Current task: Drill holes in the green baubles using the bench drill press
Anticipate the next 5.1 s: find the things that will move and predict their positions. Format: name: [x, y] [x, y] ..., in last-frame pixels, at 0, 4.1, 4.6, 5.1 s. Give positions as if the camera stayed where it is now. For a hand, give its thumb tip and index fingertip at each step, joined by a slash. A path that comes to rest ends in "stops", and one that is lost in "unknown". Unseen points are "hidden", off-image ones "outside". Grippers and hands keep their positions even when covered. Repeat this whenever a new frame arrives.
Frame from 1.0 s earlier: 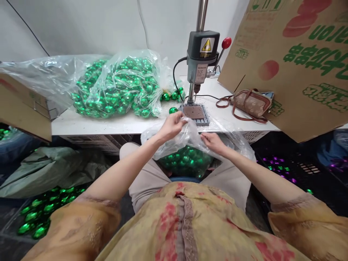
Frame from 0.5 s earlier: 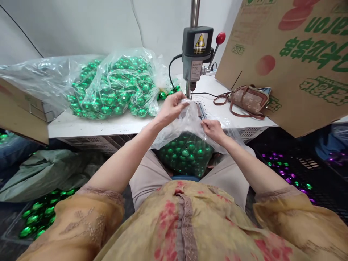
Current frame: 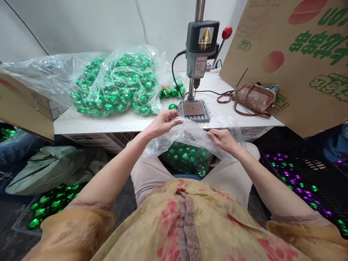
clear plastic bag partly filled with green baubles: [188, 149] hidden [188, 104] [188, 104]
large clear plastic bag full of green baubles: [111, 86] [121, 78] [125, 71] [125, 70]
left hand: [187, 121]/[179, 122] [141, 96]/[140, 100] [147, 93]/[144, 97] [145, 102]/[143, 102]

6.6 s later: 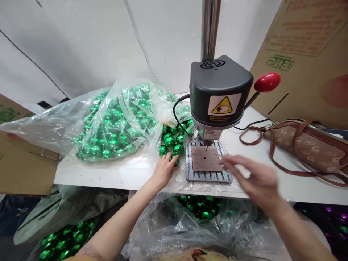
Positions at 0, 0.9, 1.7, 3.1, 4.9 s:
drill press lever with red knob: [267, 82] [260, 82] [256, 80] hidden [261, 83]
shiny green bauble: [175, 159] [190, 153] [191, 152] [205, 155] [203, 155]
left hand: [175, 163]/[178, 156] [187, 147]/[190, 149] [198, 157]/[193, 144] [212, 162]/[206, 147] [209, 162]/[203, 148]

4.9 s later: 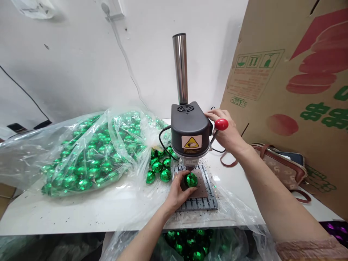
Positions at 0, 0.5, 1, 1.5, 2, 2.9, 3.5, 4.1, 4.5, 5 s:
drill press lever with red knob: [221, 124] [221, 124] [218, 133] [224, 156] [230, 172] [229, 176] [228, 168] [226, 151] stops
shiny green bauble: [190, 181] [192, 181] [193, 180] [193, 181] [193, 181] [193, 181] [193, 180] [195, 243] hidden hidden
shiny green bauble: [165, 175] [165, 175] [165, 175] [165, 175] [165, 175] [165, 175] [165, 175] [165, 175] [167, 173] [183, 177]
left hand: [196, 188]/[190, 173] [197, 188]/[191, 173] [197, 188]/[191, 173] [198, 188]/[191, 173] [198, 188]/[191, 173] [198, 188]/[191, 173] [198, 188]/[191, 173] outside/[207, 251] [173, 175]/[170, 170] [183, 175]/[179, 169]
right hand: [206, 121]/[199, 118] [221, 113]/[215, 106] [207, 102]/[220, 124] [219, 130]/[233, 158] [223, 150]/[231, 178] [219, 170]/[234, 186] [221, 152]/[229, 174] [222, 126]/[224, 152] [220, 128]/[226, 152] [223, 133]/[226, 152]

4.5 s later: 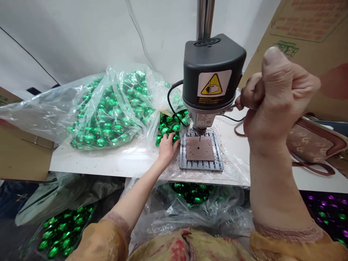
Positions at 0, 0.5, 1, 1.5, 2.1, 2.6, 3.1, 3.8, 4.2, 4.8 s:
drill press lever with red knob: [264, 94] [265, 92] [268, 92] [265, 99] [253, 131] [250, 136] [266, 96] [265, 91] [268, 90] [268, 92]
shiny green bauble: [173, 137] [190, 140] [197, 143] [200, 144] [200, 144] [201, 144] [199, 145] hidden hidden hidden
shiny green bauble: [176, 128] [176, 128] [176, 128] [176, 128] [176, 128] [176, 128] [176, 128] [175, 128] [175, 128] [195, 141]
left hand: [180, 139]/[177, 134] [190, 138]/[186, 134] [200, 148]/[194, 136] [205, 149]/[198, 138] [205, 150]/[198, 138] [205, 150]/[198, 138] [204, 149]/[197, 137] [181, 130]/[180, 128] [182, 129]/[177, 122] [197, 144]/[192, 134]
right hand: [267, 49]/[258, 99] [273, 51]/[259, 99] [277, 54]/[259, 98] [274, 61]/[260, 109] [252, 115]/[253, 140] [243, 126]/[251, 144] [263, 65]/[256, 108] [272, 47]/[262, 96] [275, 47]/[262, 97] [282, 52]/[263, 97]

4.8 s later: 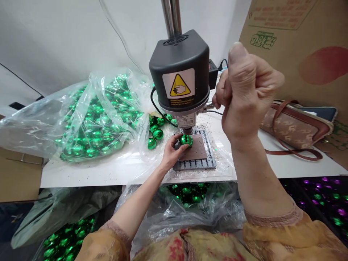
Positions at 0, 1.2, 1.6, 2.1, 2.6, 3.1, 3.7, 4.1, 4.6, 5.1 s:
drill press lever with red knob: [235, 89] [233, 120] [230, 131] [234, 113] [233, 91] [234, 91] [236, 90] [237, 91] [232, 119] [230, 129]
shiny green bauble: [186, 141] [190, 144] [190, 144] [191, 143] [186, 164] hidden hidden hidden hidden hidden
shiny green bauble: [158, 134] [158, 134] [158, 134] [158, 134] [158, 134] [156, 134] [184, 140] [191, 144] stops
left hand: [188, 144]/[183, 134] [195, 150]/[188, 138] [195, 150]/[188, 139] [195, 150]/[188, 138] [194, 174]/[192, 164] [163, 138]/[164, 132] [185, 142]/[181, 134] [195, 149]/[188, 137] stops
right hand: [234, 48]/[233, 94] [229, 103]/[234, 133] [224, 119]/[232, 140] [224, 90]/[229, 125] [229, 46]/[228, 97] [230, 48]/[227, 97] [234, 44]/[231, 96] [235, 52]/[232, 98] [233, 98]/[234, 129] [224, 119]/[235, 138]

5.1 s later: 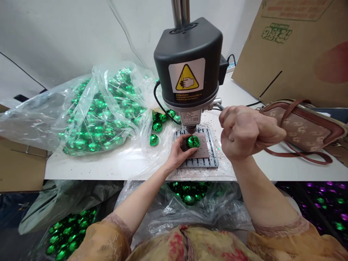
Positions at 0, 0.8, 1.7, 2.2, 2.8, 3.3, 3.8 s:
drill press lever with red knob: [239, 128] hidden [244, 89] [247, 88] [250, 89] [248, 97] [240, 122]
shiny green bauble: [154, 140] [154, 140] [149, 137] [179, 137] [192, 141] stops
left hand: [198, 148]/[191, 136] [198, 148]/[191, 135] [156, 137]/[155, 135] [180, 136]/[175, 128] [195, 149]/[190, 134] [197, 148]/[191, 136] [198, 147]/[191, 136]

